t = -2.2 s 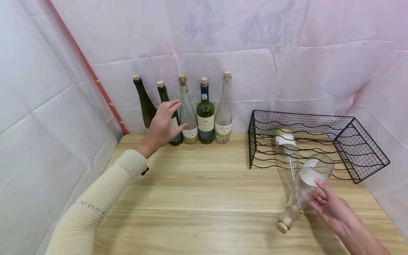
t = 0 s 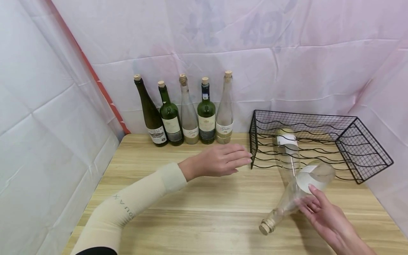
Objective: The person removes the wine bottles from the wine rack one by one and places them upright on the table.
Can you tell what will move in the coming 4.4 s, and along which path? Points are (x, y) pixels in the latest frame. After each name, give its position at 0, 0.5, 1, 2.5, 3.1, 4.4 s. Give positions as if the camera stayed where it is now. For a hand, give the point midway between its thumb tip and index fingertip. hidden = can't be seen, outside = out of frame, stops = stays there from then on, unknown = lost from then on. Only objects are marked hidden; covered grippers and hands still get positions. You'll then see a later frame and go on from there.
clear glass bottle with cork and white label: (301, 192) (297, 195) (292, 191) (300, 187) (300, 179) (269, 153)
left hand: (252, 167) (269, 183) (281, 200) (286, 217) (287, 208) (267, 175)
right hand: (320, 193) (316, 193) (309, 190) (316, 191) (318, 188) unknown

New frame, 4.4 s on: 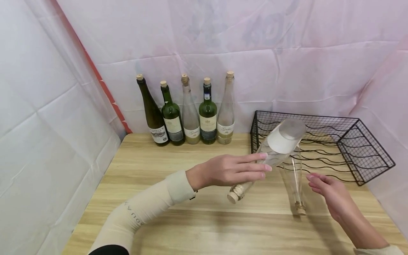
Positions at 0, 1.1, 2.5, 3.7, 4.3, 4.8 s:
clear glass bottle with cork and white label: (271, 154) (237, 142) (182, 141) (150, 144) (139, 142) (136, 142)
left hand: (268, 176) (237, 159) (181, 150) (146, 142) (135, 139) (130, 139)

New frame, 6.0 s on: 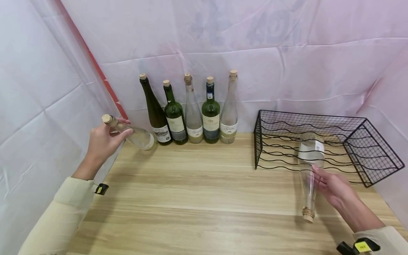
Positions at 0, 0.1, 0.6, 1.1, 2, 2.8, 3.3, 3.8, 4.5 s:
clear glass bottle with cork and white label: (133, 134) (134, 134) (135, 130) (136, 126) (136, 120) (136, 118) (137, 116) stops
clear glass bottle with cork and white label: (310, 171) (311, 171) (310, 172) (315, 172) (317, 176) (310, 179) (311, 182) (309, 184) (306, 186)
left hand: (131, 126) (131, 125) (133, 121) (135, 114) (136, 104) (137, 101) stops
right hand: (323, 170) (325, 170) (326, 172) (329, 174) (329, 180) (323, 184) (322, 186) (322, 189) (317, 188)

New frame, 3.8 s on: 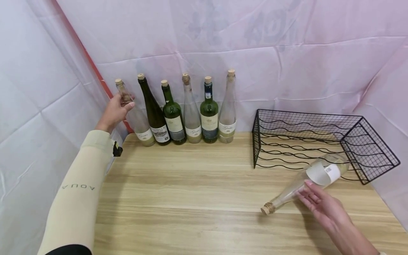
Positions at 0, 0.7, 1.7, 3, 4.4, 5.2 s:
clear glass bottle with cork and white label: (307, 182) (304, 184) (296, 185) (280, 184) (270, 183) (267, 180)
left hand: (136, 98) (136, 98) (127, 97) (207, 142) (258, 197) (265, 200)
right hand: (320, 187) (315, 186) (308, 188) (292, 185) (281, 184) (278, 181)

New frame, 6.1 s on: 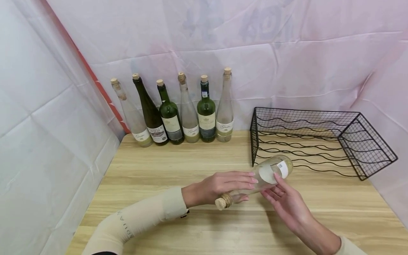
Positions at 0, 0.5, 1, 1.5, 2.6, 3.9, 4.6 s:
clear glass bottle with cork and white label: (259, 178) (253, 175) (246, 169) (233, 163) (211, 155) (164, 143) (146, 140)
left hand: (258, 196) (251, 188) (240, 175) (227, 165) (203, 146) (152, 123) (135, 121)
right hand: (283, 176) (292, 171) (301, 164) (309, 155) (312, 147) stops

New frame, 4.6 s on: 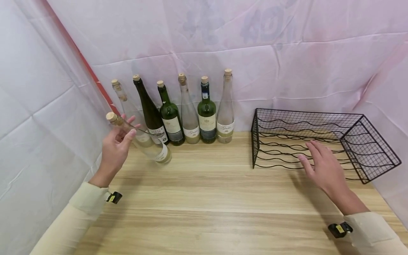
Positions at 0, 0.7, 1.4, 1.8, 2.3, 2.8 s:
clear glass bottle with cork and white label: (145, 142) (134, 139) (128, 136) (125, 134) stops
left hand: (134, 122) (127, 119) (123, 114) (120, 111) (116, 110) (115, 109)

